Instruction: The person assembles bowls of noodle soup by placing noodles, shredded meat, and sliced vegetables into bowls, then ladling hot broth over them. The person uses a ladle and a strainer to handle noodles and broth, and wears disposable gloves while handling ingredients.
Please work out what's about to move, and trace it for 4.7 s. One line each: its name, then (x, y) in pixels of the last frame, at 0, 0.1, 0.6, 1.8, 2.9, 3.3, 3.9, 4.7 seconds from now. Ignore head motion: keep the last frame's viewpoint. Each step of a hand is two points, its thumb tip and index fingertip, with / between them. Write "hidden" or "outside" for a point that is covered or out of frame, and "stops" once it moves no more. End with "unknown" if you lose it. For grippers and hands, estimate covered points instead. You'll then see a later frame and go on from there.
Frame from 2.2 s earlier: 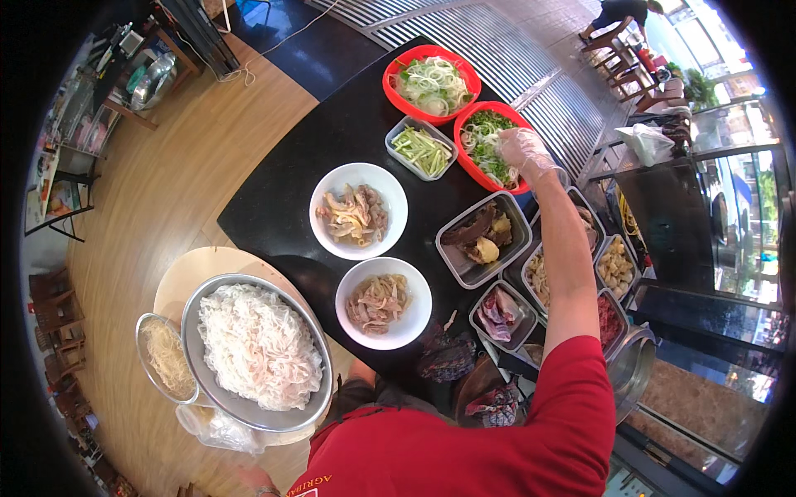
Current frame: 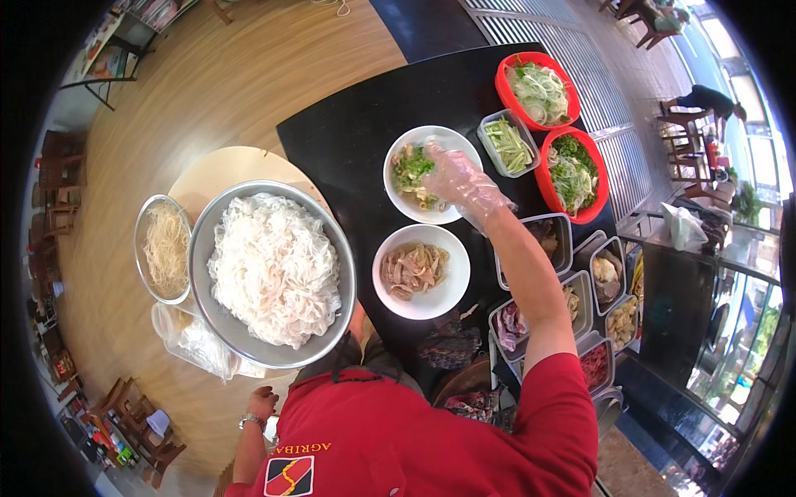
handful of chopped green herbs: (419, 163) (438, 167) (419, 257) (419, 267) (419, 267) hidden hidden hidden
handful of chopped green herbs: hidden hidden hidden hidden (433, 178) (414, 265) stops
left hand: (276, 397)/(270, 388) (281, 399)/(276, 390) (279, 391)/(273, 381) (272, 406)/(266, 396) (287, 402)/(283, 391) (280, 396)/(279, 383) (274, 404)/(274, 392) (272, 419)/(268, 420)
right hand: (432, 175)/(432, 150) (446, 176)/(438, 158) (410, 260)/(416, 248) (569, 153)/(572, 149) (436, 174)/(448, 175) (422, 264)/(435, 249) (551, 105)/(569, 98) (586, 84)/(583, 78)

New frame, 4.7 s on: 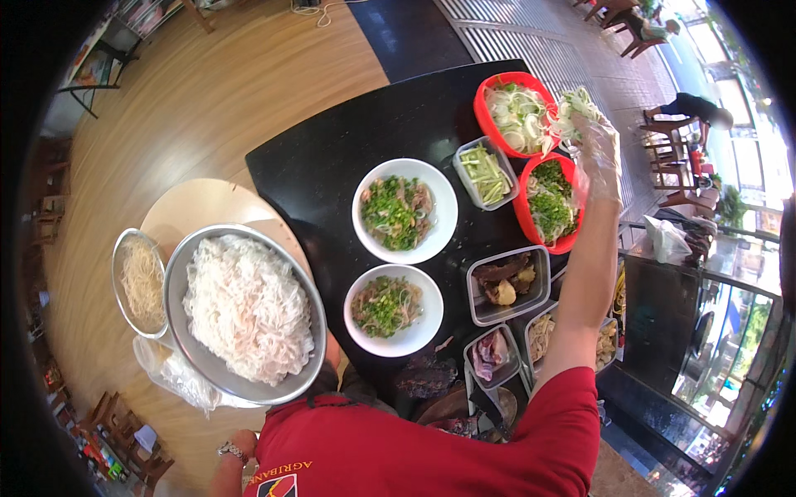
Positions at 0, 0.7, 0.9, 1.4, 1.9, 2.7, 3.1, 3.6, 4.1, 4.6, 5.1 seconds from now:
handful of sliced white onion: (573, 112) (416, 198) (418, 198) (421, 205) (414, 209) (410, 217) (412, 215) (404, 206) (404, 206) (404, 206) hidden
pinch of sliced onion rings: hidden hidden hidden hidden hidden hidden hidden (528, 128) (549, 128) (407, 298) (386, 305)
left hand: (256, 444)/(252, 444) (400, 215)/(405, 189) (402, 212)/(403, 201) (397, 205)/(392, 201) (394, 200)/(401, 186) (390, 196)/(395, 197) (399, 225)/(414, 204) (363, 215)/(370, 188) (317, 220)/(318, 186) (337, 246)/(339, 217) (364, 208)/(370, 200)
right hand: (572, 110)/(568, 102) (417, 198)/(420, 203) (411, 207)/(418, 208) (439, 198)/(439, 200) (421, 200)/(424, 186) (417, 318)/(420, 295) (460, 225)/(464, 215) (525, 136)/(530, 135) (556, 118)/(553, 121) (421, 307)/(420, 289) (397, 327)/(401, 313)

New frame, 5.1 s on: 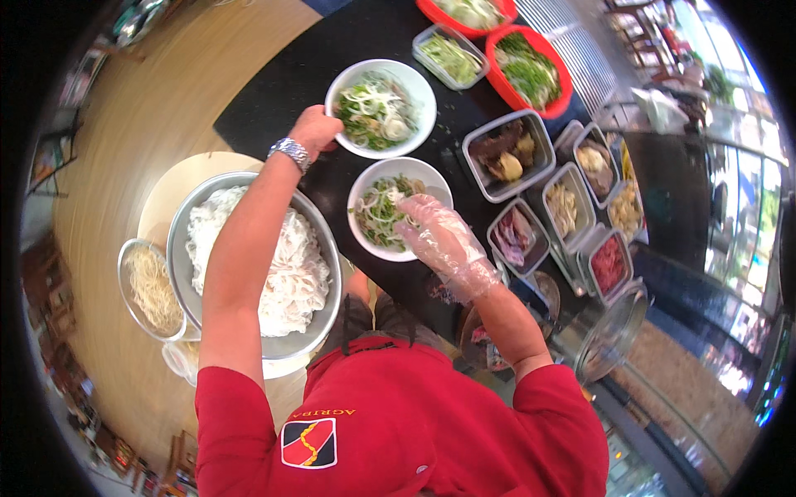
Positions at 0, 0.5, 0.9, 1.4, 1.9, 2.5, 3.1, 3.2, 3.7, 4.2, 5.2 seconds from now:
white bowl of noodles and meat: (381, 108) (378, 108) (356, 90) (362, 143) (492, 345) (540, 385) (551, 384) (548, 381) (555, 386) (556, 390) (569, 385)
long-handled metal ladle: hidden hidden hidden hidden hidden (515, 334) (529, 434) (541, 452) (638, 393) (629, 353) (622, 351)
left hand: (341, 125)/(345, 119) (334, 124)/(341, 116) (307, 114)/(314, 105) (284, 186)/(289, 174) (410, 331)/(431, 297) (486, 390)/(498, 356) (503, 370)/(517, 343) (500, 364)/(514, 337) (502, 377)/(518, 348) (503, 388)/(511, 361) (519, 383)/(527, 353)
right hand: (408, 225)/(408, 210) (458, 237)/(469, 233) (483, 235)/(482, 229) (554, 270)/(547, 281) (483, 393)/(485, 389) (528, 320)/(524, 319) (552, 458)/(542, 456) (558, 494)/(550, 491) (616, 407)/(623, 406) (612, 369)/(619, 364) (614, 361)/(616, 357)

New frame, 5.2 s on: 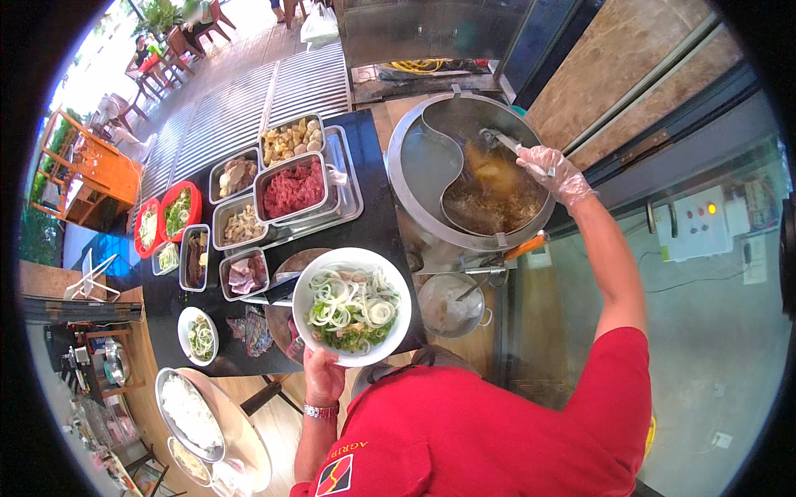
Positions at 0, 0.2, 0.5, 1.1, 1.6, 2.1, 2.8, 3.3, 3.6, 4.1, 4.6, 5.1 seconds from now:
white bowl of noodles and meat: (352, 307) (349, 310) (349, 311) (349, 310) (346, 314) (343, 310) (341, 312) (336, 317) (333, 319) (329, 326) (342, 323) (333, 324)
long-handled metal ladle: (511, 147) (513, 151) (531, 162) (533, 188) (522, 199) (539, 191) (546, 166) (594, 133) (618, 111) (548, 154) (528, 180) (539, 192)
left hand: (330, 354)/(324, 321) (328, 355)/(322, 323) (327, 357)/(322, 325) (326, 355)/(319, 322) (323, 357)/(317, 326) (321, 357)/(315, 324) (318, 358)/(314, 326) (316, 363)/(309, 331) (314, 367)/(306, 335) (311, 373)/(303, 343) (316, 368)/(311, 337) (309, 369)/(303, 336)
right hand: (522, 165)/(521, 158) (517, 158)/(518, 153) (519, 166)/(525, 165) (525, 186)/(530, 200) (529, 179)/(528, 192) (563, 159)/(562, 171) (588, 116)/(588, 128) (649, 65)/(649, 75) (680, 42)/(678, 48) (574, 118)/(582, 126) (538, 156)/(540, 165) (588, 139)/(585, 150)

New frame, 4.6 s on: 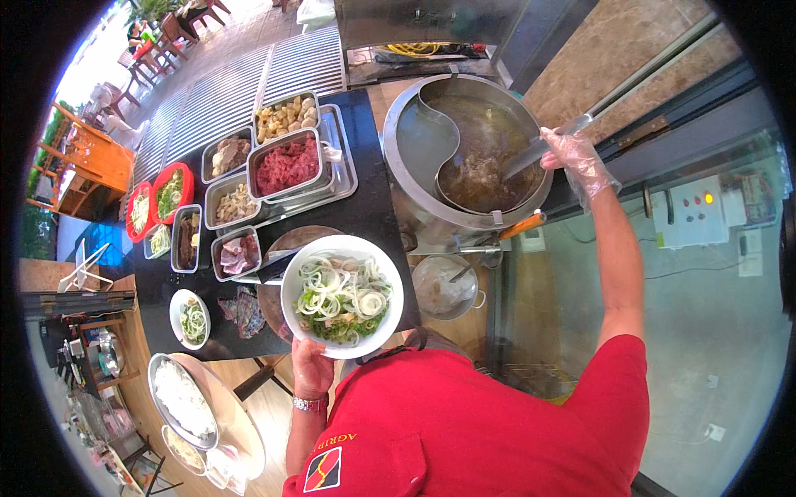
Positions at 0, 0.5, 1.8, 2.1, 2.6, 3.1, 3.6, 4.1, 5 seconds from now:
long-handled metal ladle: (532, 153) (544, 166) (582, 127) (542, 158) (528, 175) (560, 148) (615, 115) (596, 125) (523, 175)
right hand: (544, 130)/(545, 140) (594, 117)/(591, 127) (628, 80)/(627, 94) (565, 120)/(571, 137) (562, 136)/(560, 146) (614, 100)/(611, 110) (672, 59)/(671, 70) (647, 74)/(647, 89) (547, 137)/(546, 149)

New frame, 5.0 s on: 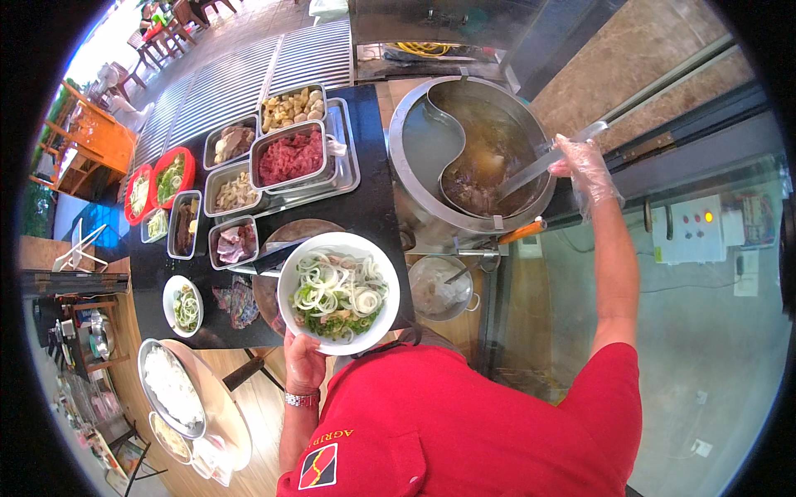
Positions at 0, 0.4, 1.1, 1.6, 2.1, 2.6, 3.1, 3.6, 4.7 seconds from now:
white bowl of noodles and meat: (338, 293) (335, 291) (336, 290) (337, 290) (332, 293) (329, 297) (328, 295) (326, 295) (310, 289)
long-handled metal ladle: (532, 171) (545, 172) (623, 120) (616, 120) (539, 159) (514, 163) (538, 163) (562, 142) (524, 235)
left hand: (311, 339)/(304, 305) (307, 337)/(301, 303) (309, 337)/(302, 304) (309, 337)/(304, 303) (306, 339)/(299, 306) (304, 345)/(296, 309) (302, 343)/(294, 308) (300, 343)/(293, 310) (276, 330)/(280, 293)
right hand: (559, 136)/(557, 147) (604, 128)/(600, 138) (683, 72)/(680, 82) (674, 78)/(671, 88) (572, 115)/(574, 130) (521, 136)/(524, 157) (582, 126)/(579, 140) (599, 97)/(600, 111) (532, 310)/(524, 296)

